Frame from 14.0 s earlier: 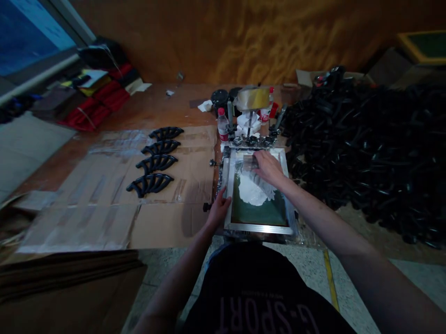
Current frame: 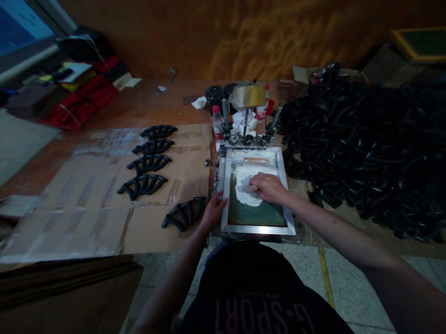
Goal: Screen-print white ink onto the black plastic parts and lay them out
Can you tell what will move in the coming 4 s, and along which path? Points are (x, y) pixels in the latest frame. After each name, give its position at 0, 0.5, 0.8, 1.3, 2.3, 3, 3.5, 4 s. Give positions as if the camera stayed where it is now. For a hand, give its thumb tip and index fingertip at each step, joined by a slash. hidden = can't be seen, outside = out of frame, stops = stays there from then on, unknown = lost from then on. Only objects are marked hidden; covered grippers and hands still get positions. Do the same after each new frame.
aluminium screen-printing frame: (256, 188) (259, 188) (271, 161) (273, 143) (273, 143) (273, 143) (273, 143) (267, 154)
small ink squeegee: (249, 186) (249, 156) (253, 132) stops
black plastic handle: (171, 222) (171, 222) (171, 222) (171, 222) (132, 222) (127, 218) (124, 215) (124, 215)
black plastic handle: (180, 215) (180, 215) (180, 215) (180, 215) (153, 213) (143, 212) (134, 211) (134, 211)
black plastic handle: (190, 211) (190, 211) (190, 211) (190, 211) (161, 208) (151, 208) (143, 207) (143, 207)
black plastic handle: (199, 205) (199, 205) (199, 205) (199, 205) (174, 205) (163, 206) (152, 206) (152, 206)
black plastic handle: hidden hidden (251, 190) (211, 204) (180, 203) (170, 204) (161, 205) (161, 205)
black plastic handle: hidden hidden hidden hidden hidden hidden (307, 195) (247, 190)
left hand: (227, 199)/(224, 192) (220, 189)/(222, 184) (206, 152)/(222, 151) (218, 203)/(227, 207) (176, 218)/(170, 216) unknown
right hand: (257, 193)/(253, 195) (257, 156)/(255, 144) (278, 164)/(279, 167) (224, 206)/(226, 205) (185, 213)/(187, 211) (243, 189)/(240, 186) (311, 199)/(312, 195) (253, 193)/(248, 189)

